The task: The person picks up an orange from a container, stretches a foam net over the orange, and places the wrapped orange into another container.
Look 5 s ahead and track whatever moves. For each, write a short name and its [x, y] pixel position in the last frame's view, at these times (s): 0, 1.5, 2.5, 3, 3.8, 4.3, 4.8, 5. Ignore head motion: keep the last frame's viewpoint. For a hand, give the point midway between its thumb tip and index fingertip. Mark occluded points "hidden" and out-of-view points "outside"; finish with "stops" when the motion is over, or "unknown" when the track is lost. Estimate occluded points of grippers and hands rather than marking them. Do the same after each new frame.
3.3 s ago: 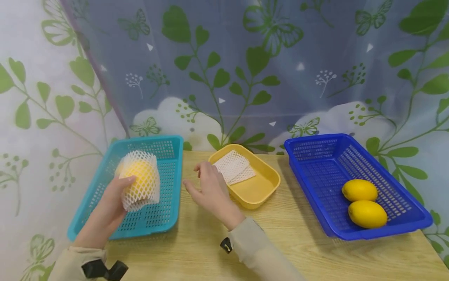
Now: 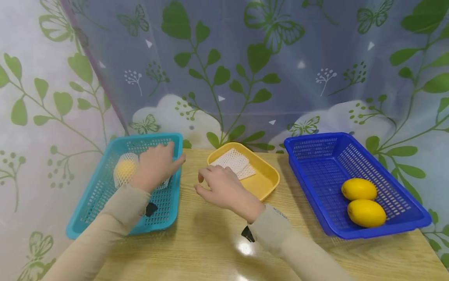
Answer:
yellow citrus fruit: [359, 190] [359, 190] [359, 189] [357, 187] [355, 184] [354, 180] [345, 174] [340, 174]
left hand: [181, 151] [270, 153] [311, 189] [312, 192] [311, 190] [310, 188] [309, 189] [307, 191]
right hand: [201, 182] [315, 167] [345, 180] unknown

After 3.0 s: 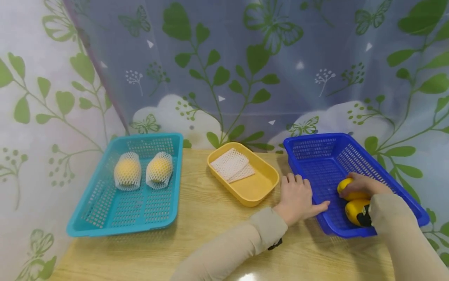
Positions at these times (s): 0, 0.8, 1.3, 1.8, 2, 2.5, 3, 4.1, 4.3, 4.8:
yellow citrus fruit: [356, 187] [354, 184] [353, 179] [344, 174] [339, 173] [321, 180] [300, 196] [257, 229] [254, 230] [251, 233]
left hand: [311, 191] [310, 190] [309, 188] [308, 188] [306, 190] [287, 199] [266, 209] [247, 214] [246, 213] [242, 208]

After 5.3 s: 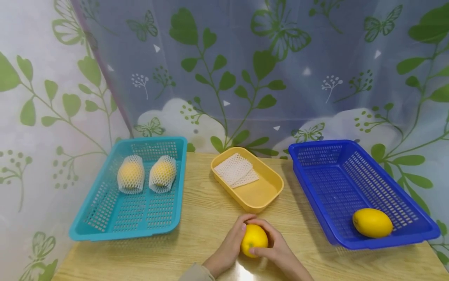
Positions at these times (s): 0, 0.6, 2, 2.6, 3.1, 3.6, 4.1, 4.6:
left hand: [249, 216] [254, 229] [258, 232] [258, 235] [254, 223] [249, 211] [244, 188] [246, 173]
right hand: [248, 229] [250, 228] [256, 222] [256, 223] [259, 220] [264, 211] [261, 192] [253, 168]

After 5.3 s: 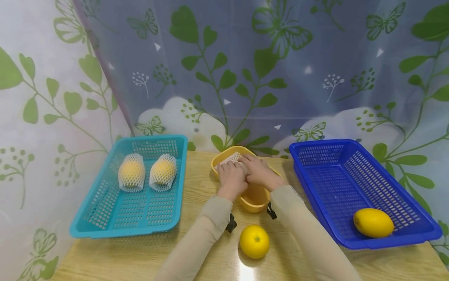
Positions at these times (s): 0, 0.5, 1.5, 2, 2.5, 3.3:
white foam net sleeve: [234, 164] [235, 164] [245, 164] [252, 166] [258, 180] [272, 212]
white foam net sleeve: hidden hidden [250, 180] [253, 183] [248, 192] [247, 188]
left hand: [240, 172] [241, 173] [243, 160] [248, 158] [251, 163] [258, 195]
right hand: [242, 166] [245, 170] [252, 155] [258, 152] [262, 161] [261, 187]

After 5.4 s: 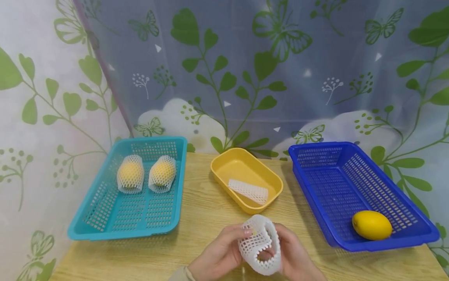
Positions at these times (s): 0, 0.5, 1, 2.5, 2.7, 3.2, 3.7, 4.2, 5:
white foam net sleeve: [260, 244] [258, 240] [258, 236] [254, 239] [255, 238] [255, 241] [253, 243] stops
left hand: [255, 224] [249, 221] [240, 214] [238, 216] [238, 217] [237, 220] [236, 221] [239, 220] [238, 215]

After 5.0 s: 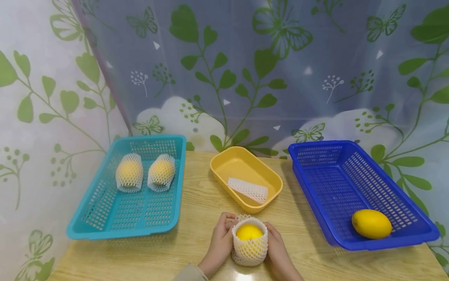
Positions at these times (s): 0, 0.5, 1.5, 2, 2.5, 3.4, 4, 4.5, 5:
yellow citrus fruit: [250, 241] [252, 237] [247, 233] [245, 234] [245, 233] [250, 230] [249, 221] [233, 215] [206, 203]
white foam net sleeve: [250, 241] [251, 237] [247, 236] [245, 237] [246, 237] [250, 234] [249, 225] [232, 219] [206, 207]
left hand: [237, 214] [245, 218] [250, 226] [246, 223] [246, 222] [241, 218] [237, 208] [235, 204] [209, 194]
right hand: [256, 220] [257, 215] [255, 220] [261, 217] [257, 220] [262, 222] [260, 214] [247, 209] [234, 193]

